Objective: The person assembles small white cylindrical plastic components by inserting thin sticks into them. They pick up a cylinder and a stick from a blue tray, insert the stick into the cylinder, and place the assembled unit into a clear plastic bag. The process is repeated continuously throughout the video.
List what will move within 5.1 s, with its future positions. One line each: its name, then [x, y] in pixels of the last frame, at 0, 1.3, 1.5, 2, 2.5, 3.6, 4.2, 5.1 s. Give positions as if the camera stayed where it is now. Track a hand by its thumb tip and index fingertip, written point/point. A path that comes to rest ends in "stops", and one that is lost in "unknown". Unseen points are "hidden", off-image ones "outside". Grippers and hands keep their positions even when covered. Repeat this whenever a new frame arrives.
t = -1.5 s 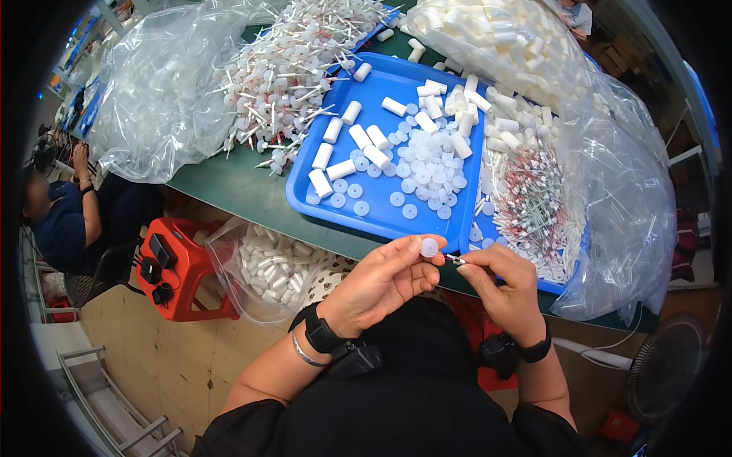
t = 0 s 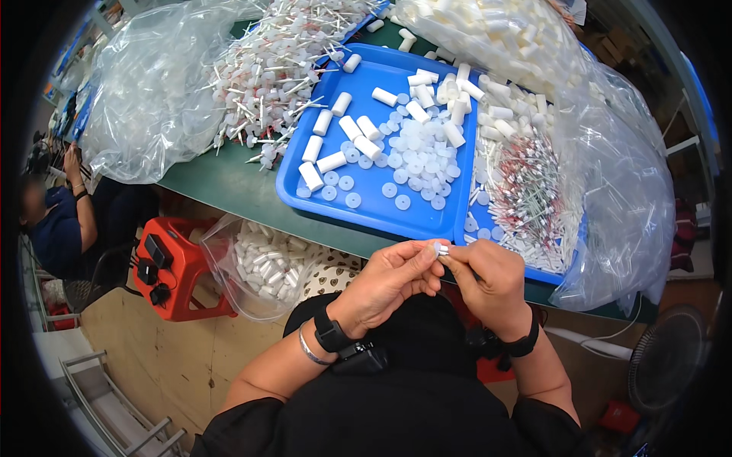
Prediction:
translucent plastic disc: [437, 248] [413, 231] [409, 225] [426, 233] [433, 238] stops
thin white stick with wires: [445, 250] [429, 240] [427, 235] [441, 241] [441, 243] [438, 240] stops
thin white sleeve: hidden [472, 221] [460, 239] [412, 232] [414, 235] [419, 228] [420, 230] hidden
left hand: [428, 250]/[445, 248] [404, 228]/[420, 223] [400, 222]/[417, 218] [418, 233]/[431, 225] [427, 248]/[421, 222] [417, 247]/[402, 219] [419, 252]/[415, 226] [417, 240]/[435, 236]
right hand: [452, 261]/[450, 250] [475, 226]/[479, 219] [467, 246]/[466, 236] [460, 251]/[456, 241] [444, 255]/[449, 248] [439, 253]/[445, 250] [440, 253]/[446, 248] [437, 253]/[440, 249]

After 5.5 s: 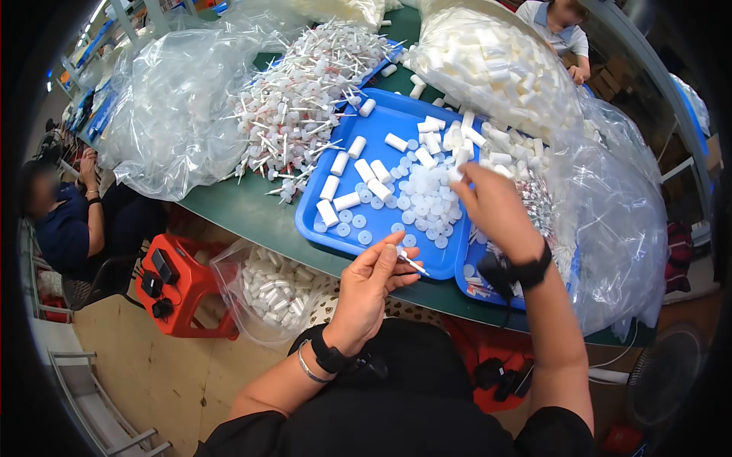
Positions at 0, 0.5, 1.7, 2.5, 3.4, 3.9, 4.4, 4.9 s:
thin white stick with wires: [412, 263] [414, 269] [445, 320] [462, 290] hidden hidden hidden hidden
white plastic cylinder: [459, 168] [430, 237] [437, 303] [450, 285] [421, 279] [430, 294] [425, 293] [431, 288]
clear plastic cap: hidden hidden hidden [538, 264] [453, 276] hidden hidden hidden
left hand: [390, 246]/[405, 235] [387, 249]/[410, 242] [430, 295]/[435, 285] [439, 266]/[454, 278] [432, 282]/[433, 268] [419, 271]/[450, 259] [426, 274]/[451, 257] [419, 271]/[445, 254]
right hand: [455, 187]/[462, 181] [438, 251]/[434, 230] [534, 274]/[532, 267] [542, 268]/[546, 249] [462, 284]/[478, 254] [428, 307]/[433, 283] [427, 303]/[428, 282] [426, 297]/[432, 280]

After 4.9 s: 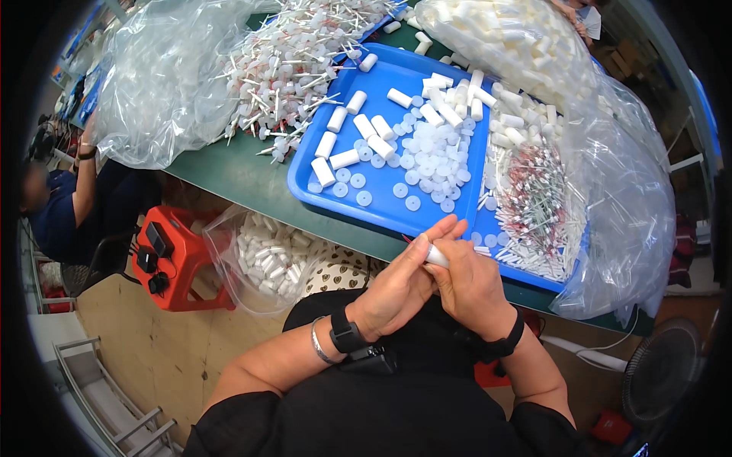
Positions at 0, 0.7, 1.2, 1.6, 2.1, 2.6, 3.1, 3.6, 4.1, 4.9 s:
white plastic cylinder: [437, 256] [425, 247] [388, 276] hidden hidden hidden hidden hidden hidden hidden
translucent plastic disc: hidden hidden hidden hidden hidden hidden [438, 222] [435, 231] [440, 237] [452, 244]
thin white stick with wires: hidden hidden hidden hidden [527, 201] [506, 220] [476, 239] [468, 244] [463, 248] [457, 250]
white plastic cylinder: [344, 159] [344, 159] [344, 159] [344, 159] [363, 151] [380, 145] [384, 161] stops
left hand: [424, 236]/[452, 218] [400, 221]/[436, 215] [376, 240]/[393, 262] [282, 233]/[277, 219] [359, 180]/[360, 154] [385, 187]/[388, 170] [431, 220]/[445, 212] [421, 225]/[438, 219] [431, 234]/[441, 223] [443, 239]/[458, 240]
right hand: [431, 266]/[438, 246] [434, 248]/[414, 260] [391, 294]/[395, 277] [520, 213]/[524, 207] [529, 211]/[532, 201] [506, 234]/[514, 226] [480, 252]/[488, 244] [476, 254]/[483, 252] [474, 257]/[480, 252] [459, 257]/[461, 257]

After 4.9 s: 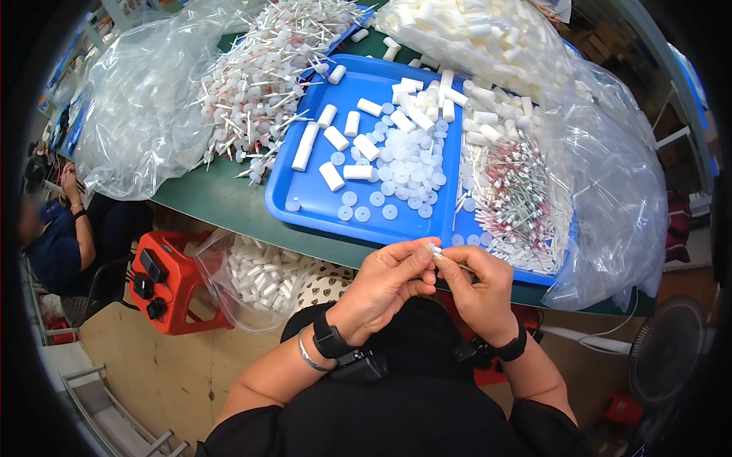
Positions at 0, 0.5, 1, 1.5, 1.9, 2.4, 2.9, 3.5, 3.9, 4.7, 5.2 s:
translucent plastic disc: [432, 249] [421, 242] [403, 230] [401, 226] [398, 225] [412, 240] [356, 228] [359, 222] [411, 261] hidden hidden
thin white stick with wires: [438, 255] [436, 262] [427, 243] [427, 235] [424, 234] [422, 244] [366, 232] [377, 242] [411, 287] [459, 297] [449, 273]
thin white sleeve: hidden hidden [460, 226] [453, 244] [450, 242] hidden hidden hidden hidden hidden hidden
white plastic cylinder: [358, 173] [358, 173] [358, 173] [358, 173] [358, 173] [358, 173] [358, 173] [384, 213] [427, 248] [441, 277] [428, 265]
left hand: [422, 246]/[439, 245] [408, 237]/[425, 234] [392, 228]/[408, 220] [390, 222]/[406, 215] [385, 220]/[403, 215] [401, 239]/[416, 230] [343, 228]/[361, 223] [342, 218]/[371, 208] [410, 261]/[422, 253] [440, 273]/[446, 260] [424, 249]/[436, 260]
right hand: [441, 262]/[443, 261] [461, 219]/[469, 218] [466, 234]/[468, 228] [456, 253]/[456, 241] [454, 250]/[454, 239] [426, 256]/[423, 247] [382, 234]/[381, 231] [393, 225]/[382, 214] [431, 253]/[420, 249] [539, 215]/[542, 214] [568, 200]/[575, 186]

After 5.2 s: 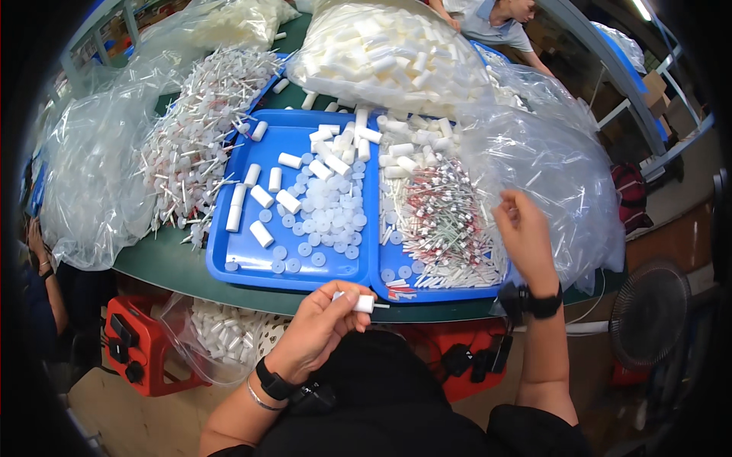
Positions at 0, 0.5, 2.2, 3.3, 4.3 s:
thin white stick with wires: [381, 306] [377, 291] hidden hidden hidden
clear plastic cap: [503, 202] [384, 294] hidden hidden hidden
translucent plastic disc: [318, 259] [318, 259] [318, 259] [318, 259] [350, 284]
left hand: [352, 289]/[367, 296] [350, 286]/[361, 281] [316, 286]/[357, 267] [224, 312]/[215, 296] [333, 278]/[355, 278]
right hand: [497, 211]/[502, 196] [389, 310]/[386, 288] [341, 311]/[341, 297] [446, 250]/[438, 240] [400, 293]/[397, 288]

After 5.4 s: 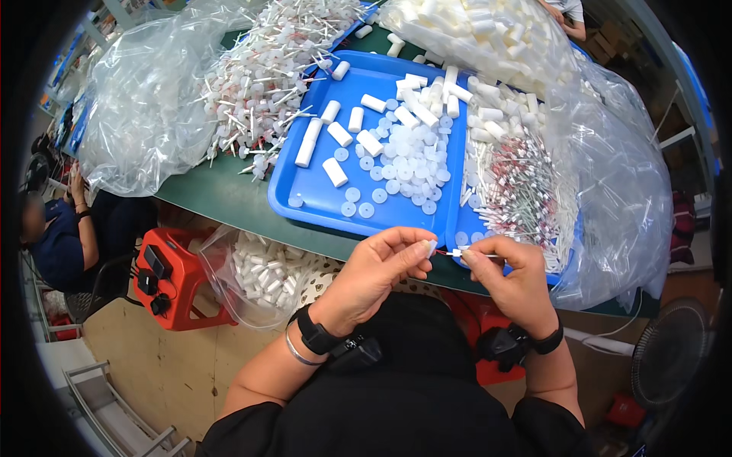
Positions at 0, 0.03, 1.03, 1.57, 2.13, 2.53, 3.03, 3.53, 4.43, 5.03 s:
translucent plastic disc: [431, 246] [434, 248] [426, 238] [411, 223] [425, 231] [421, 234] [362, 217] [374, 204] hidden hidden
thin white stick with wires: [456, 252] [452, 253] [446, 256] [438, 233] [446, 239] [430, 241] [383, 236] [391, 223] [464, 301] [456, 299]
thin white sleeve: hidden hidden [479, 210] [470, 241] [462, 242] hidden hidden hidden hidden hidden
white plastic cylinder: [369, 143] [369, 143] [369, 143] [369, 143] [369, 143] [369, 143] [368, 139] [401, 185] [447, 280] [437, 280]
left hand: [422, 242]/[432, 240] [424, 244]/[434, 242] [415, 234]/[428, 233] [403, 222]/[417, 215] [418, 234]/[428, 217] [412, 241]/[421, 222] [349, 219]/[371, 207] [359, 200]/[382, 192] [428, 266]/[440, 259] [439, 263]/[443, 273]
right hand: [465, 263]/[469, 260] [463, 263]/[467, 260] [490, 219]/[489, 214] [478, 246]/[479, 239] [466, 251]/[471, 245] [434, 251]/[432, 245] [367, 150]/[385, 142] [409, 195]/[402, 176] [455, 270]/[446, 268] [567, 217]/[576, 219]

